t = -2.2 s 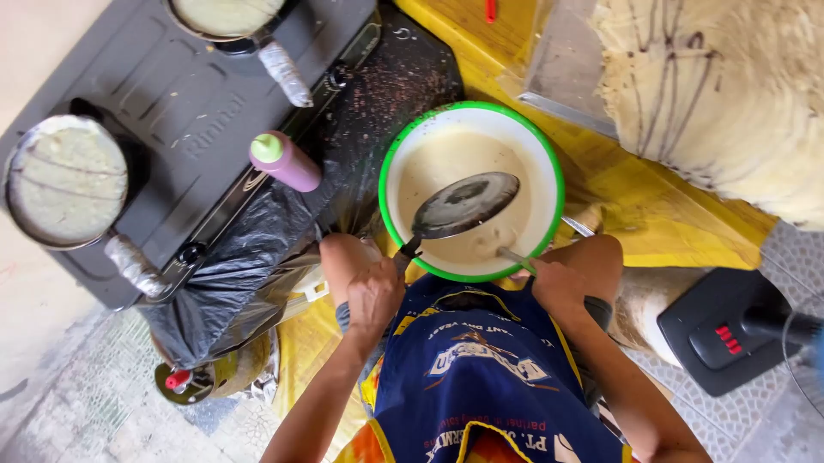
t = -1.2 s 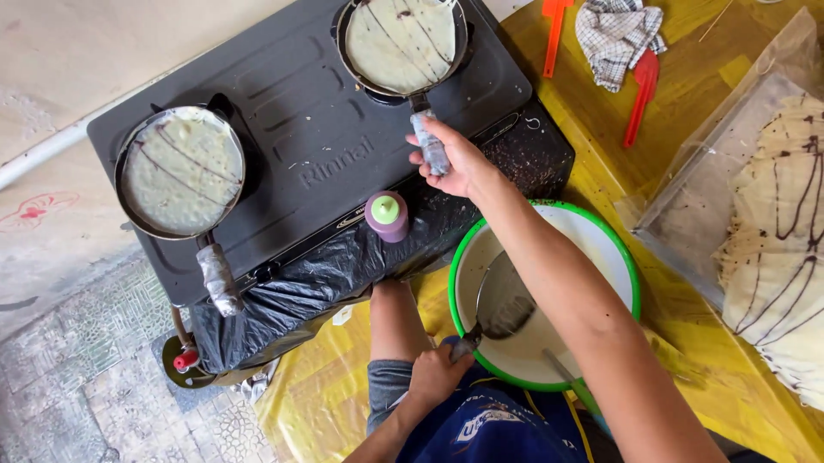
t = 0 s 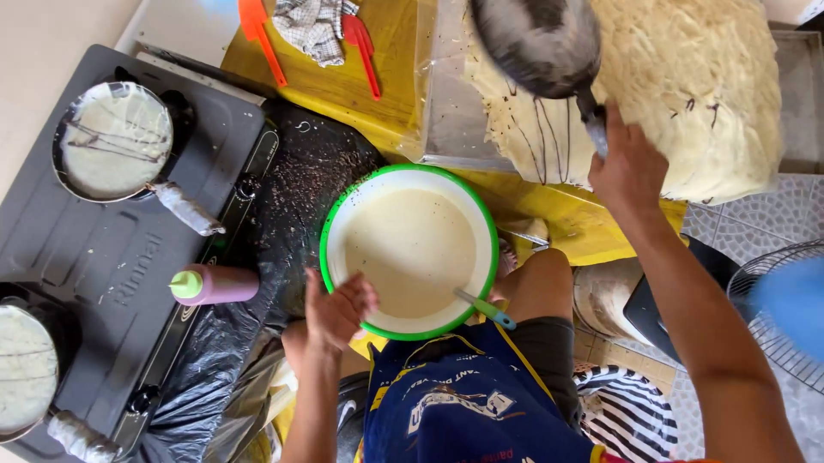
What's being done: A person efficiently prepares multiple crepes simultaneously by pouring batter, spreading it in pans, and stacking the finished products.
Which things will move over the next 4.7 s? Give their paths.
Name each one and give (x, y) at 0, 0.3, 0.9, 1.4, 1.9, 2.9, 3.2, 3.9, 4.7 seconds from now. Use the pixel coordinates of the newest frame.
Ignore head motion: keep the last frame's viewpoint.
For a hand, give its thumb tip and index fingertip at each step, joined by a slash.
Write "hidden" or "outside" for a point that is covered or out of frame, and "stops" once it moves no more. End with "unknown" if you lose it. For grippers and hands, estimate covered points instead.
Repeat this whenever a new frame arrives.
small frying pan with wrapped handle: (534, 41) (536, 43) (280, 182) (101, 444) (309, 310) (161, 340) outside (355, 262) (356, 259)
purple squeeze bottle with green cap: (216, 284) (216, 284) (216, 284) (217, 280) (373, 332) (287, 256) (198, 297) (205, 297) (205, 297)
ladle with green handle: (482, 306) (482, 306) (482, 306) (482, 306) (482, 306) (482, 306) (482, 306) (474, 267) (424, 275)
left hand: (300, 270)/(359, 275) (322, 317)/(360, 315) (404, 316)/(368, 275) outside (353, 387)/(360, 399) (292, 421)/(292, 436) outside (368, 347)/(352, 362) (354, 321)/(359, 343)
right hand: (596, 157)/(611, 101) (623, 112)/(612, 77) (418, 251)/(398, 288) (222, 315)/(228, 244) (364, 366)/(358, 310) (284, 280)/(281, 233) (202, 325)/(199, 272) (508, 269)/(508, 277) (499, 291)/(483, 273)

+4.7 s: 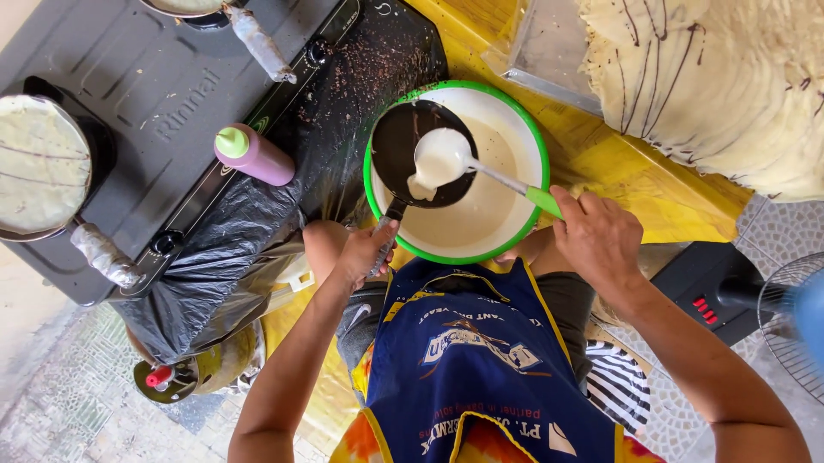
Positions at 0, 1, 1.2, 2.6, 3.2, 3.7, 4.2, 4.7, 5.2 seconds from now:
small frying pan with wrapped handle: (422, 153) (464, 138) (467, 169) (448, 186) (451, 178) (439, 170) (372, 195) (30, 118) (24, 167)
small frying pan with wrapped handle: (37, 167) (37, 167) (37, 167) (37, 167) (37, 167) (37, 167) (25, 161) (91, 20) (522, 74)
ladle with green handle: (500, 177) (502, 162) (515, 159) (504, 238) (505, 243) (509, 246) (513, 249) stops
left hand: (397, 221)/(395, 246) (428, 207)/(433, 234) (437, 228)/(427, 250) (387, 251)/(379, 256) (401, 247)/(395, 254) (395, 247)/(393, 247) (329, 227)/(327, 234) (144, 213)/(163, 224) (50, 286)/(115, 244)
right hand: (565, 217)/(556, 194) (568, 212)/(560, 186) (566, 214)/(568, 186) (525, 250)/(521, 240) (519, 256)/(527, 237) (313, 271)/(299, 254) (64, 236)/(92, 249) (255, 167)/(204, 165) (579, 211)/(543, 190)

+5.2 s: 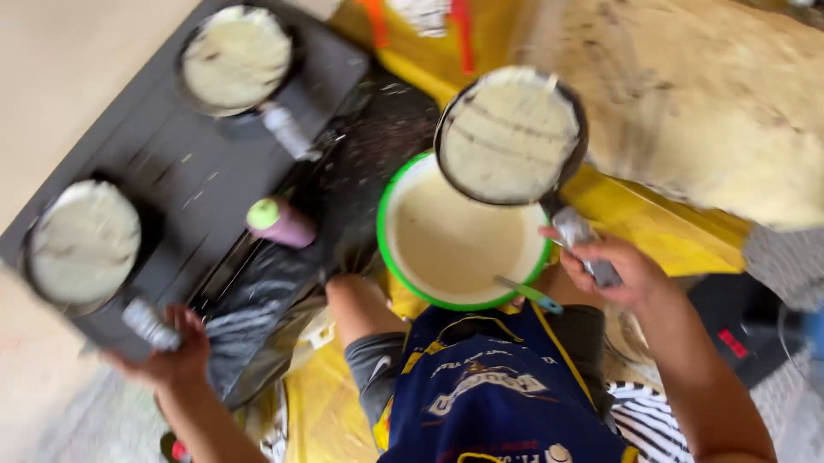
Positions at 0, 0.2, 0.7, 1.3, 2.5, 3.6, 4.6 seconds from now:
small frying pan with wrapped handle: (511, 136) (642, 54) (629, 42) (527, 39) outside outside (156, 339)
left hand: (105, 352)/(159, 311) (234, 349)/(279, 323) (317, 319)/(351, 322) (403, 296)/(416, 295) (575, 60)/(560, 50) (616, 28)/outside (294, 406)/(295, 417)
right hand: (577, 252)/(542, 234) (647, 173)/(653, 150) (693, 132)/(705, 83) (595, 127)/(607, 99) (623, 34)/(634, 40) (664, 13)/outside (274, 244)/(286, 197)

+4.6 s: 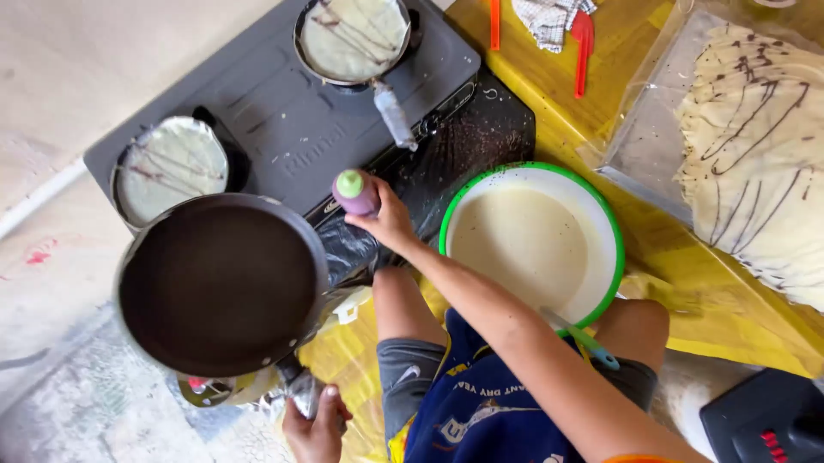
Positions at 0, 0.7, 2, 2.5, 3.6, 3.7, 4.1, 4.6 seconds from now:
small frying pan with wrapped handle: (221, 284) (551, 266) (213, 265) (496, 239) (496, 212) (497, 212) (512, 184) (559, 245)
purple squeeze bottle with green cap: (355, 193) (617, 308) (366, 194) stops
ladle with green handle: (578, 337) (578, 337) (578, 337) (576, 306) (609, 240) (614, 231) (620, 239) (618, 248)
left hand: (331, 388)/(328, 398) (511, 347)/(498, 353) (342, 381)/(339, 382) (473, 317)/(459, 346) (469, 279)/(460, 297) (464, 283)/(460, 302) (505, 290)/(498, 298) (519, 283)/(504, 301)
right hand: (346, 220)/(369, 178) (589, 324)/(608, 287) (359, 229)/(394, 165) (607, 313)/(605, 321) (679, 301)/(667, 271) (679, 295)/(672, 264) (692, 307)/(683, 278) (670, 317)/(672, 284)

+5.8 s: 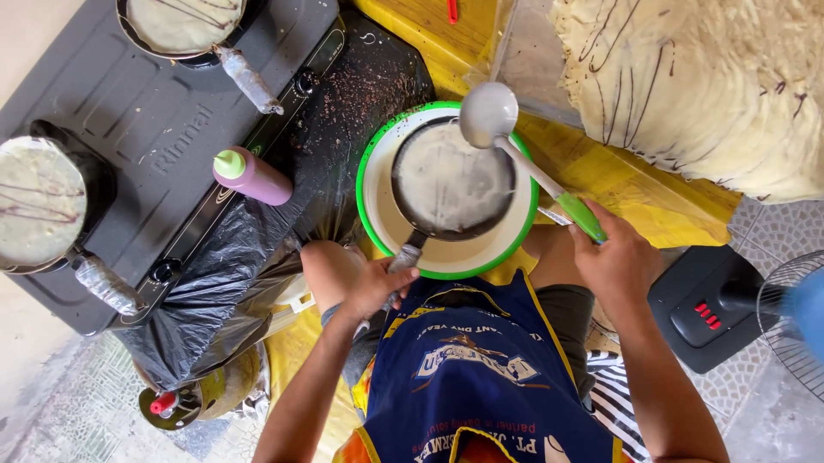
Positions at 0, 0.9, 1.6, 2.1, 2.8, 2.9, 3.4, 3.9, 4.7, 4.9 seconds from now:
small frying pan with wrapped handle: (184, 21) (184, 21) outside outside (639, 4) outside outside (103, 242) (428, 209) (449, 203)
small frying pan with wrapped handle: (453, 179) (432, 190) (387, 146) outside (193, 23) stops
purple squeeze bottle with green cap: (252, 176) (252, 176) (252, 176) (252, 176) (252, 176) (252, 176) (252, 176) (252, 176) (480, 193) (522, 239)
ladle with green handle: (532, 170) (494, 250) (514, 261) stops
left hand: (418, 271)/(410, 280) (384, 256)/(370, 271) (395, 240)/(390, 260) (243, 64)/(258, 84) (350, 188)/(405, 204) (349, 196)/(403, 212) (486, 206)/(462, 166) (283, 340)/(271, 333) (420, 293)/(408, 313) (435, 291)/(424, 306)
right hand: (574, 229)/(589, 202) (514, 266)/(510, 251) (213, 60)/(218, 74) (506, 83)/(499, 107) (701, 103)/(704, 62) (704, 100)/(705, 63) (525, 150)/(513, 187) (301, 208)/(311, 155) (466, 216)/(478, 171) (501, 267)/(518, 229)

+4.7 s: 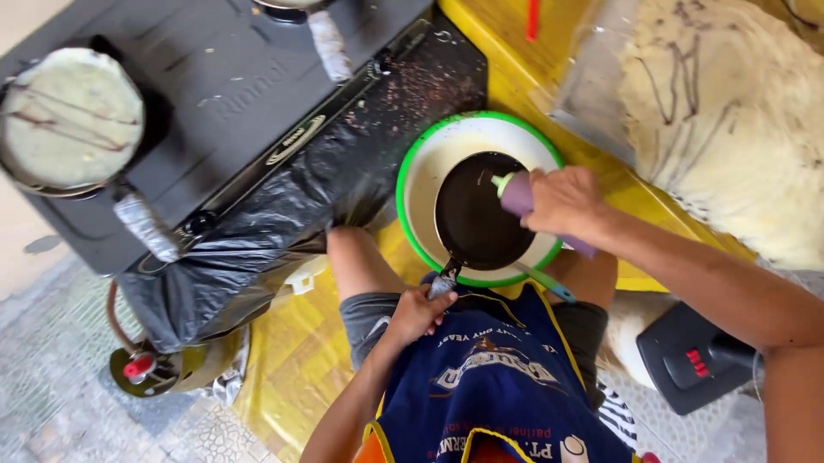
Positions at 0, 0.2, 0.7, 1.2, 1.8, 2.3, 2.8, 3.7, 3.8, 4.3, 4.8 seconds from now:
small frying pan with wrapped handle: (487, 211) (512, 209) (407, 161) (167, 200) (459, 181) (472, 178) (473, 163) (499, 140) (511, 164) (523, 201) (524, 191)
purple squeeze bottle with green cap: (541, 206) (575, 258) (544, 166) (316, 146) stops
ladle with green handle: (546, 282) (546, 282) (546, 282) (540, 270) (532, 257) (589, 220) (567, 198) (562, 199) (562, 190) (582, 193) (612, 181)
left hand: (456, 294)/(440, 312) (474, 294)/(459, 307) (405, 281)/(399, 288) (312, 327)/(310, 316) (438, 261)/(418, 280) (423, 242)/(395, 248) (438, 230)/(430, 248) (467, 233)/(466, 253) (468, 227)/(464, 252) (471, 265)/(455, 280) (479, 283)/(471, 297)
right hand: (523, 225)/(540, 184) (552, 280)/(569, 247) (517, 177)/(547, 131) (318, 183)/(344, 115) (553, 278)/(544, 266) (629, 247)/(634, 241) (610, 251)/(614, 223) (608, 254)/(606, 230) (601, 249)/(605, 222) (606, 251)/(613, 230) (639, 255)/(651, 227)

